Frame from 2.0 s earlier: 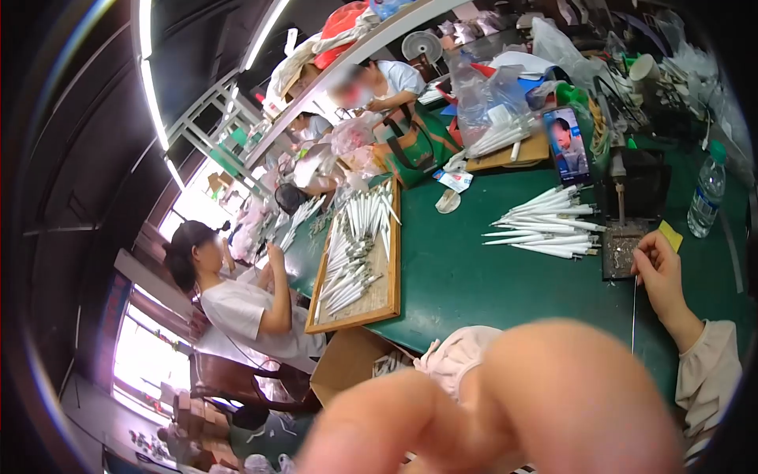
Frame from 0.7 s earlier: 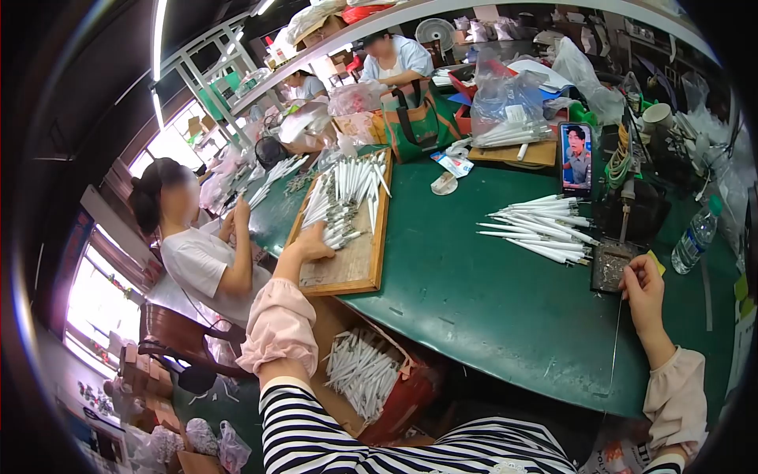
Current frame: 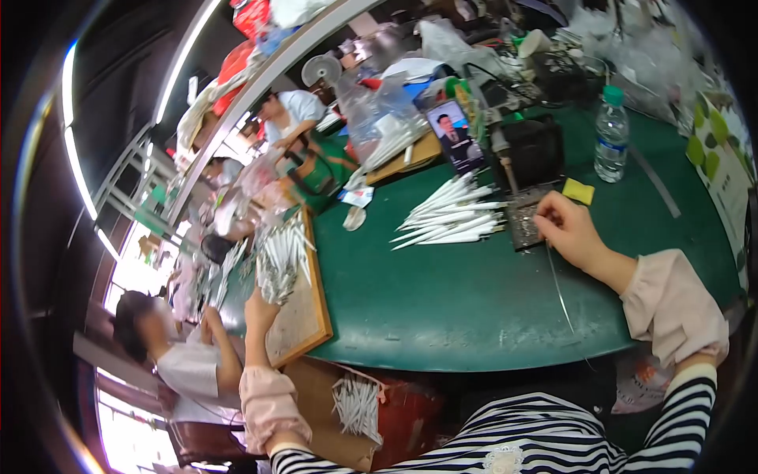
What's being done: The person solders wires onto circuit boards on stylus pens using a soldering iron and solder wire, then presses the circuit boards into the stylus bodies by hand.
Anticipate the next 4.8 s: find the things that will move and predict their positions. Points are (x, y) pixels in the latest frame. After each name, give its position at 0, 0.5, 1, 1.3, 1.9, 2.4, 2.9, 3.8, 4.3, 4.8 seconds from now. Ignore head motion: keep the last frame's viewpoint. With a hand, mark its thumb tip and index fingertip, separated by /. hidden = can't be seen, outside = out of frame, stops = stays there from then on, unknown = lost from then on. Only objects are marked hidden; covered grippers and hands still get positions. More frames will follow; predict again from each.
thin solder wire: (557, 284) (556, 283) (557, 287) (556, 289) (557, 292) (560, 305) (563, 317) (558, 296) stops
bunch of white stylus pens: (275, 278) (455, 192) (460, 203) stops
left hand: (275, 301)/(267, 290) (453, 212)/(441, 187) (456, 179)/(440, 150) (469, 397)/(469, 336) outside (546, 268)/(580, 219) (588, 241)/(552, 258) outside (613, 468)/(660, 472) (598, 278)/(619, 246)
right hand: (539, 219)/(544, 217) (539, 221)/(544, 218) (538, 225)/(543, 220) (536, 225)/(541, 221) (535, 230)/(541, 223) (535, 234)/(541, 227) stops

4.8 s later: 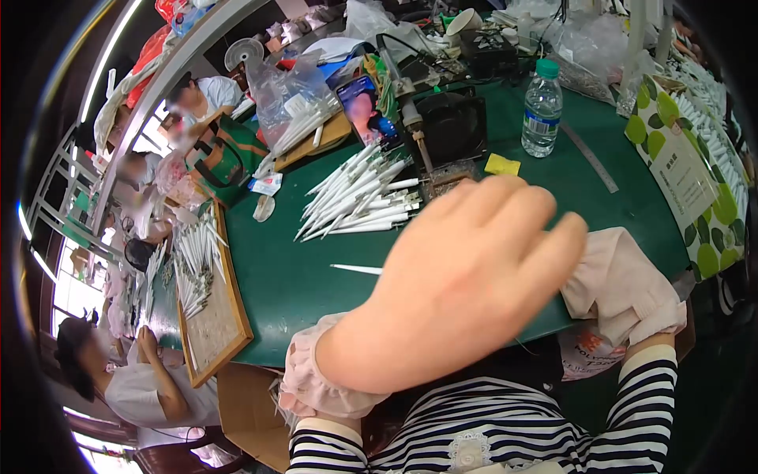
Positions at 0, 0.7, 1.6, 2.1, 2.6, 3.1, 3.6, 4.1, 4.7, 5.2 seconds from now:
left hand: (534, 265)/(559, 228) (569, 438)/(613, 316) (490, 174)/(524, 127) (565, 330)/(573, 200) (576, 410)/(603, 236) (514, 400)/(552, 201) (513, 405)/(541, 188) (501, 425)/(532, 144) unknown

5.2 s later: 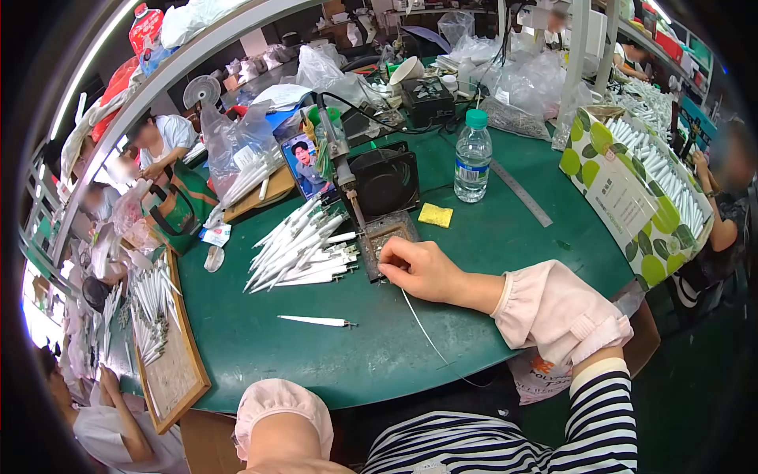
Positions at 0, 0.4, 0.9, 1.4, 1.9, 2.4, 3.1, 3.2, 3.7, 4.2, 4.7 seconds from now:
thin solder wire: (423, 331) (437, 308) (456, 274) (401, 291) (390, 283) (394, 293) (398, 274) (400, 277) (397, 278) (402, 280) (392, 278)
white stylus pen with circuit board: (319, 320) (319, 320) (325, 318) (367, 278) (361, 273) (359, 283) (350, 259) (350, 258) (349, 255) stops

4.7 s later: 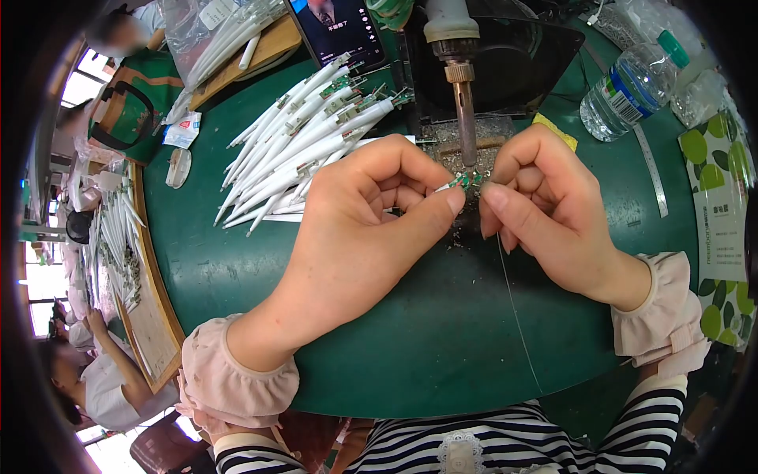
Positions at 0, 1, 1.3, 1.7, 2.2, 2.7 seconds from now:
thin solder wire: (510, 296) (547, 299) (577, 296) (642, 286) (627, 276) (628, 258)
white stylus pen with circuit board: (420, 204) (411, 294) (421, 308) stops
left hand: (458, 196)/(449, 186) (469, 297)/(472, 283) (467, 300)/(477, 272) unknown
right hand: (499, 192)/(509, 183) (507, 146)/(516, 167) unknown

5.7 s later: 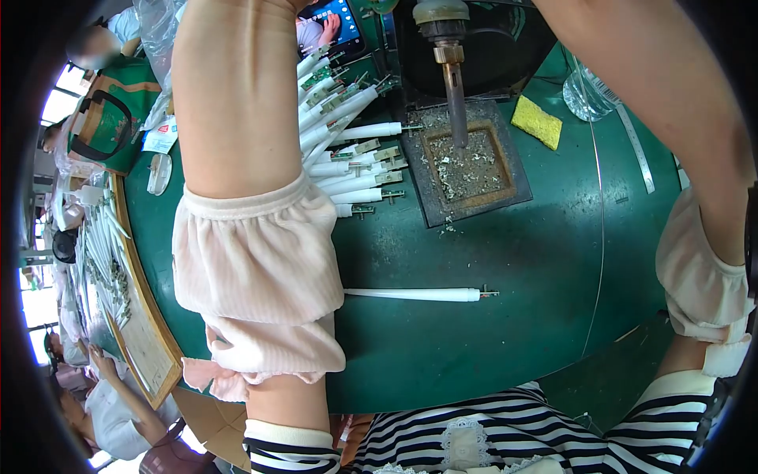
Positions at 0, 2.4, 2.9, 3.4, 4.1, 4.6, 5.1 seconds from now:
thin solder wire: hidden hidden (635, 233) (639, 235) (643, 240) (639, 249) (625, 255)
yellow sponge: (537, 122) hidden (556, 138) stops
soldering iron: hidden hidden (445, 15) (439, 22) (438, 23) stops

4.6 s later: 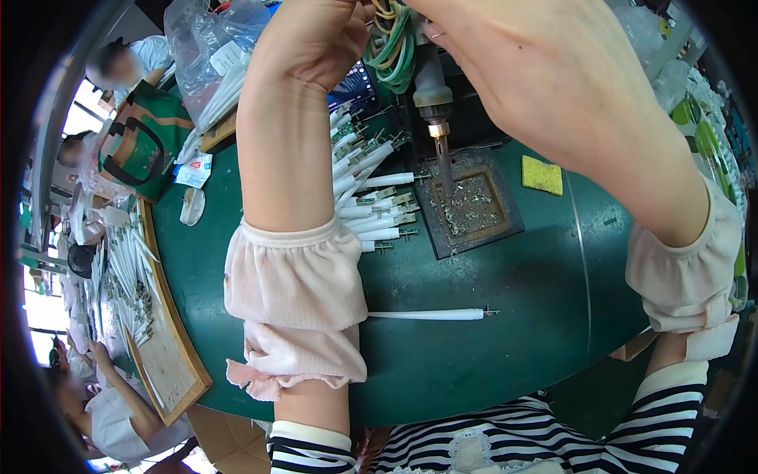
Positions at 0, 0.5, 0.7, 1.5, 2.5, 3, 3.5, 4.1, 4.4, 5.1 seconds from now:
thin solder wire: (583, 249) (577, 256) (579, 256) (585, 257) (567, 279) (540, 319) (539, 308) (489, 313) (487, 306) (484, 297)
white stylus pen with circuit board: (431, 314) (431, 314) (431, 314) (431, 314) (435, 316) (449, 293) (408, 303) (435, 307) stops
white stylus pen with circuit board: hidden hidden hidden (333, 249) (333, 249) (333, 249) (333, 249) (420, 277) (431, 264) (436, 257)
left hand: outside outside outside outside (470, 315)/(478, 303) (478, 300)/(468, 283) (457, 324)/(460, 305) (439, 286)/(433, 265) (457, 271)/(450, 254) (454, 265)/(447, 253)
right hand: (474, 34)/outside (475, 27)/outside (477, 30)/(471, 1) (481, 35)/(490, 20) (470, 39)/(482, 28) (522, 274)/(524, 247) (503, 255)/(507, 246) (478, 258)/(479, 248) (481, 248)/(483, 238) (482, 252)/(480, 229)

